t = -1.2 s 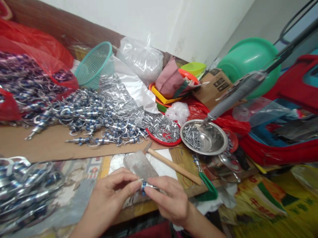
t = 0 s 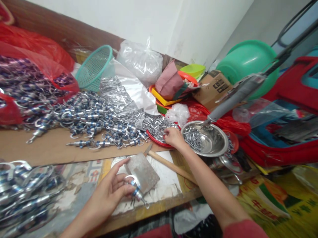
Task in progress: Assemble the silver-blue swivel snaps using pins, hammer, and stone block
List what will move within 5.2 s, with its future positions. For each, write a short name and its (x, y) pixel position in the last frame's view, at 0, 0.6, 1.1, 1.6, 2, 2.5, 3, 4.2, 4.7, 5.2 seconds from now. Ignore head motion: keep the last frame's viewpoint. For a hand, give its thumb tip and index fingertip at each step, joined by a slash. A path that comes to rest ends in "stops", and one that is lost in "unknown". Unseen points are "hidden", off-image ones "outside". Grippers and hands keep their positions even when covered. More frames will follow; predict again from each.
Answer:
wooden-handled hammer: (170, 165) (170, 165) (168, 164) (168, 187) (165, 169) (167, 164) stops
silver-blue swivel snap: (138, 192) (136, 188) (137, 189) (136, 189) (136, 189) (141, 184) (141, 183) (136, 187) (136, 192) (136, 188)
left hand: (135, 180)/(129, 159) (134, 180)/(129, 159) (134, 180)/(129, 159) (134, 180)/(127, 158) (134, 181)/(132, 166) (137, 182)/(140, 183) (136, 184)/(137, 171) (138, 193)/(139, 179) (137, 188)/(136, 165) (136, 188)/(134, 160)
right hand: (165, 137)/(163, 133) (140, 180)/(133, 182) (161, 159)/(160, 154) (170, 189)/(160, 170) (161, 173)/(155, 158) (164, 136)/(165, 133) (154, 151)/(152, 151) (144, 197)/(137, 192) (169, 135)/(167, 128) (158, 145)/(156, 146)

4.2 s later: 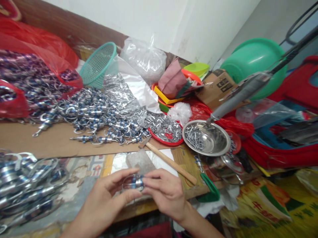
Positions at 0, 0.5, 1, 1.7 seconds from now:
left hand: (139, 188)/(140, 175) (138, 183)/(137, 161) (137, 183)/(135, 156) (137, 184)/(135, 158)
right hand: (145, 191)/(138, 186) (170, 134)/(168, 127) (159, 143)/(157, 143) (150, 180)/(141, 173)

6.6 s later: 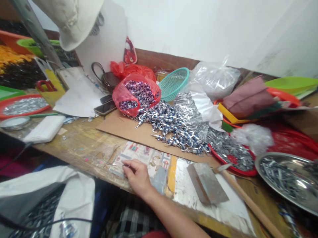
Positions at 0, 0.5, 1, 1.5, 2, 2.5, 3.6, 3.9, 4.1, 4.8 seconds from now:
silver-blue swivel snap: hidden hidden hidden hidden (166, 156) (208, 177) (211, 182) (212, 185) (215, 185) (214, 189)
heap of silver-blue swivel snaps: (166, 122) (171, 119) (168, 126) (172, 132) (176, 133) stops
right hand: (125, 168)/(119, 164) (189, 168)/(188, 161) unknown

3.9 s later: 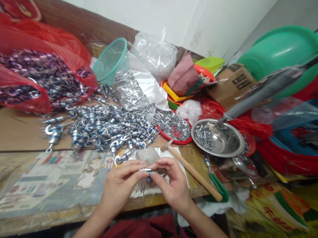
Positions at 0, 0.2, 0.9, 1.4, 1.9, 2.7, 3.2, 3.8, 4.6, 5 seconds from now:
wooden-handled hammer: (190, 169) (190, 169) (190, 169) (190, 169) (190, 169) (190, 169) (190, 169) (185, 175) (186, 163) (186, 163)
silver-blue swivel snap: (148, 173) (149, 173) (147, 178) (147, 180) (147, 180) (145, 178) (146, 180) (146, 180) (147, 176) (152, 175)
left hand: (145, 172)/(148, 168) (144, 169)/(146, 170) (145, 174)/(147, 177) (146, 174)/(140, 154) (146, 175)/(142, 150) (145, 175)/(143, 150) (145, 176)/(143, 152) (145, 176)/(142, 150) (145, 173)/(145, 173) (147, 172)/(146, 175)
right hand: (153, 176)/(156, 165) (156, 184)/(147, 180) (157, 186)/(146, 183) (177, 138)/(173, 134) (176, 133)/(174, 128) (151, 177)/(140, 173) (163, 180)/(149, 171) (182, 184)/(176, 166) (173, 142)/(169, 141) (155, 115)/(153, 110)

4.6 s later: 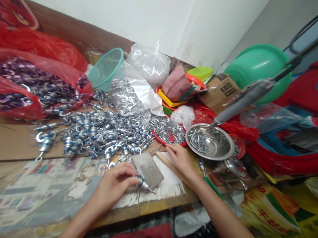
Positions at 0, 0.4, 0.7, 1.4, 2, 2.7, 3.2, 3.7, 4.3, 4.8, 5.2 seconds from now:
silver-blue swivel snap: (142, 182) (146, 181) (148, 179) (146, 180) stops
right hand: (168, 147)/(164, 145) (150, 120)/(148, 115) (155, 125)/(153, 121) (185, 130)/(183, 131) (156, 123)/(156, 118) (151, 124)/(151, 123) (173, 128)/(173, 126) (178, 127)/(177, 128) (173, 130)/(173, 127) (184, 128)/(181, 127) (173, 136)/(172, 132)

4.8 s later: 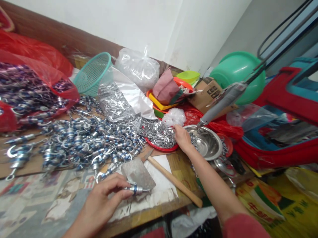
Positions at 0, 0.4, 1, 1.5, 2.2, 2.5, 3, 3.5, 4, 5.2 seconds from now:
silver-blue swivel snap: (136, 190) (136, 187) (138, 193) (134, 189) (134, 192) (133, 194) (132, 198) (131, 197) (130, 193) (132, 197)
left hand: (132, 189)/(133, 193) (132, 187)/(134, 190) (132, 192)/(135, 194) (134, 191)/(137, 187) (132, 195)/(133, 183) (131, 190)/(127, 170) (132, 193)/(129, 166) stops
right hand: (175, 131)/(173, 130) (165, 140)/(164, 136) (157, 149)/(153, 147) (139, 190)/(138, 179) (138, 202)/(132, 197) (157, 153)/(152, 151) (165, 138)/(162, 135) (136, 190)/(128, 189) (140, 198)/(130, 191) (147, 169)/(145, 167)

